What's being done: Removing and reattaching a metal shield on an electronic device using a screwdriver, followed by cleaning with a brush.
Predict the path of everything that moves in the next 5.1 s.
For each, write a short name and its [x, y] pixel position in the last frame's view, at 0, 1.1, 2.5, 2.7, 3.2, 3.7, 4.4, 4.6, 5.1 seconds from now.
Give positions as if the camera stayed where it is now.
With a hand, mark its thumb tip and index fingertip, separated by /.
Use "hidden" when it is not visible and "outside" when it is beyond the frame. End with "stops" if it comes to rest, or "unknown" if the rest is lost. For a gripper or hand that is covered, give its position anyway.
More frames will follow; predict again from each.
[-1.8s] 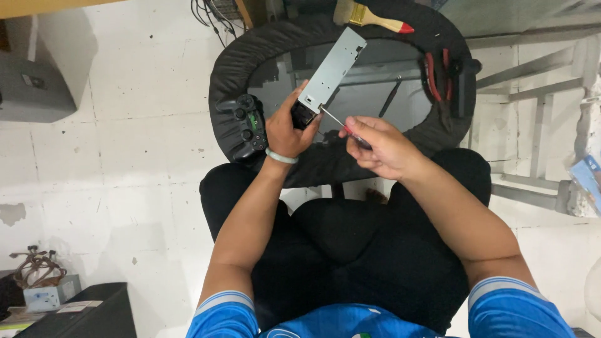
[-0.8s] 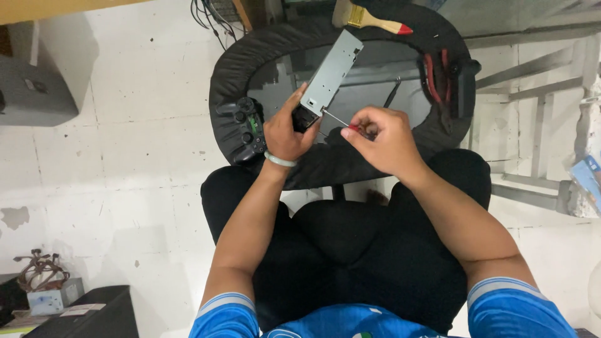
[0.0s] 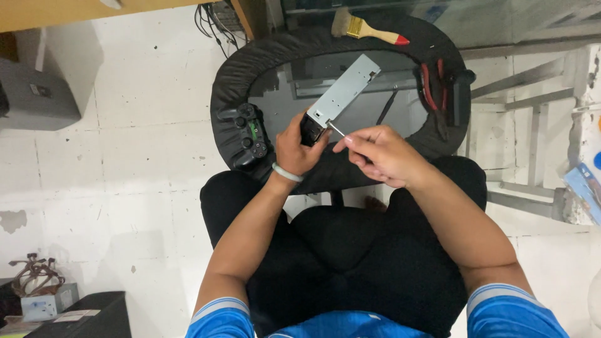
silver optical disc drive: [341, 94] [335, 108] [331, 119] [332, 119] [332, 110] [340, 112] [342, 112] [341, 112] [336, 111]
left hand: [329, 133]/[309, 112] [293, 106]/[300, 94] [282, 108]/[296, 106] [281, 110]/[295, 108] [288, 114]/[290, 88] [311, 142]/[291, 95] [309, 145]/[293, 100] [308, 142]/[294, 98] [312, 136]/[294, 98]
right hand: [346, 138]/[336, 148] [362, 95]/[361, 99] [356, 100]/[359, 110] [358, 97]/[360, 111] [366, 90]/[358, 99] [374, 86]/[367, 102] [377, 85]/[371, 102] [378, 82]/[372, 101] [359, 84]/[360, 96]

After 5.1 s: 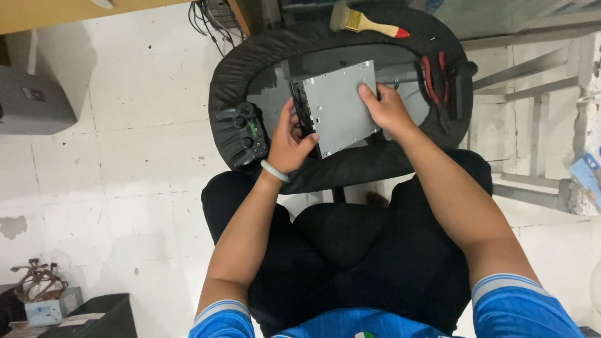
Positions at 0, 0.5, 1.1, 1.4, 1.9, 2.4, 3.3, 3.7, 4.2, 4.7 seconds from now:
silver optical disc drive: [338, 109] [333, 114] [326, 112] [329, 134] [330, 130] [331, 125] [331, 121] [328, 126] stops
red-handled screwdriver: hidden hidden [386, 94] [377, 112] [372, 115] [386, 97] [387, 93] [368, 79] [369, 82] [360, 83]
left hand: [315, 135]/[296, 96] [325, 134]/[296, 105] [278, 89]/[287, 95] [292, 96]/[314, 106] [291, 96]/[308, 106] [288, 102]/[291, 97] [297, 107]/[293, 95] [315, 110]/[301, 103] [317, 111]/[301, 105] [313, 102]/[303, 106]
right hand: [361, 81]/[361, 93] [352, 88]/[348, 102] [369, 97]/[368, 94] [351, 137]/[355, 118] [352, 124]/[359, 107] [359, 103]/[373, 93] [369, 101]/[373, 91] [372, 84]/[359, 88] [367, 88]/[359, 91] [352, 89]/[352, 89]

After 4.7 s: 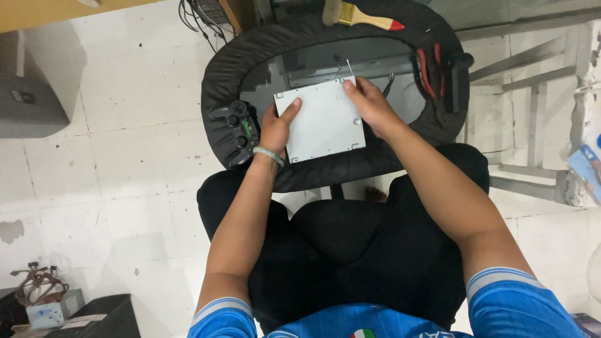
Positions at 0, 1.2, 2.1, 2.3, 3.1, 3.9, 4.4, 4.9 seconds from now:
silver optical disc drive: [320, 120] [274, 64] [307, 79] [318, 84] [332, 112] [328, 104] [322, 90] [281, 64]
red-handled screwdriver: [353, 76] [354, 74] [369, 51] [421, 17] [381, 95] [398, 84] [394, 81] [339, 101]
left hand: [305, 97]/[295, 101] [258, 91]/[237, 84] [287, 99]/[263, 85] [298, 102]/[279, 84] [296, 105]/[308, 113] [311, 110]/[304, 97] [299, 99]/[294, 87] [254, 82]/[263, 75]
right hand: [345, 82]/[345, 82] [350, 76]/[349, 66] [379, 60]/[378, 55] [424, 26]/[423, 29] [379, 106]/[349, 76] [378, 82]/[385, 90] [388, 93]/[395, 90] [342, 107]/[342, 102]

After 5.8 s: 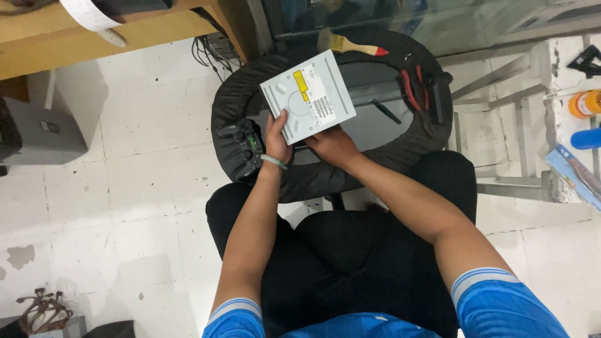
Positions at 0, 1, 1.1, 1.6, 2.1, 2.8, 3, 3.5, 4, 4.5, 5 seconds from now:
silver optical disc drive: [308, 97] [339, 113] [342, 122] [346, 141] [339, 158] [346, 156] [340, 145] [329, 143] [315, 115] [319, 110] [317, 109]
red-handled screwdriver: [308, 145] [401, 116] [434, 108] hidden hidden [425, 194] [415, 156] [390, 122] [369, 109] [367, 133] [367, 133]
wooden paintbrush with red tip: [351, 46] [351, 46] [351, 46] [351, 46] [351, 46] [351, 46] [351, 46] [351, 46] [351, 46] [350, 47] [332, 104]
left hand: [284, 109]/[282, 98] [312, 120]/[317, 112] [316, 127]/[319, 117] [317, 152]/[319, 138] [311, 168]/[310, 154] [334, 170]/[325, 159] [338, 185]/[324, 165] [318, 158]/[309, 144] [305, 133]/[297, 123] [302, 122]/[296, 115] [294, 125]/[290, 117]
right hand: [309, 139]/[304, 135] [386, 117]/[383, 113] [419, 115]/[414, 108] [577, 116]/[572, 105] [565, 123]/[582, 107] [376, 160]/[378, 157] [365, 132]/[369, 130] [377, 116]/[374, 109] [365, 111]/[367, 99] [370, 67]/[373, 59] [363, 108]/[361, 102]

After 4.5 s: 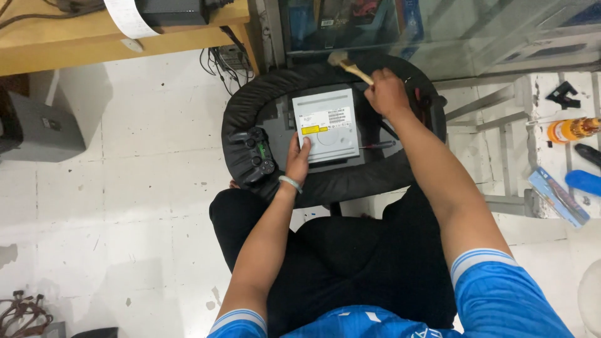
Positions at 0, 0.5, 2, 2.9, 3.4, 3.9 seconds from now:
silver optical disc drive: [326, 126] [323, 124] [334, 127] [310, 114] [299, 111] [327, 122]
wooden paintbrush with red tip: [356, 70] [342, 121] [418, 93] [357, 127] [382, 89] [378, 102]
left hand: [311, 136]/[303, 129] [301, 138]/[297, 131] [327, 154]/[305, 133] [305, 133]/[290, 127] [285, 127]/[287, 126] [306, 130]/[306, 127]
right hand: [373, 89]/[376, 82] [370, 127]/[367, 121] [450, 94]/[446, 93] [379, 152]/[384, 142] [409, 103]/[401, 107] [354, 123]/[351, 125]

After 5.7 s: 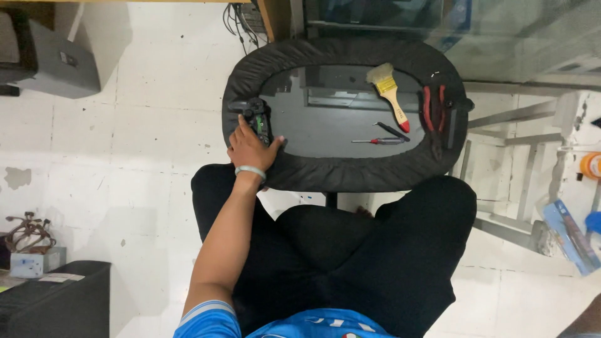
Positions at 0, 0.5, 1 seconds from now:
black game controller: [256, 122] [299, 113] [321, 124]
left hand: [283, 143]/[239, 119] [302, 135]/[287, 98] [316, 146]/[321, 114]

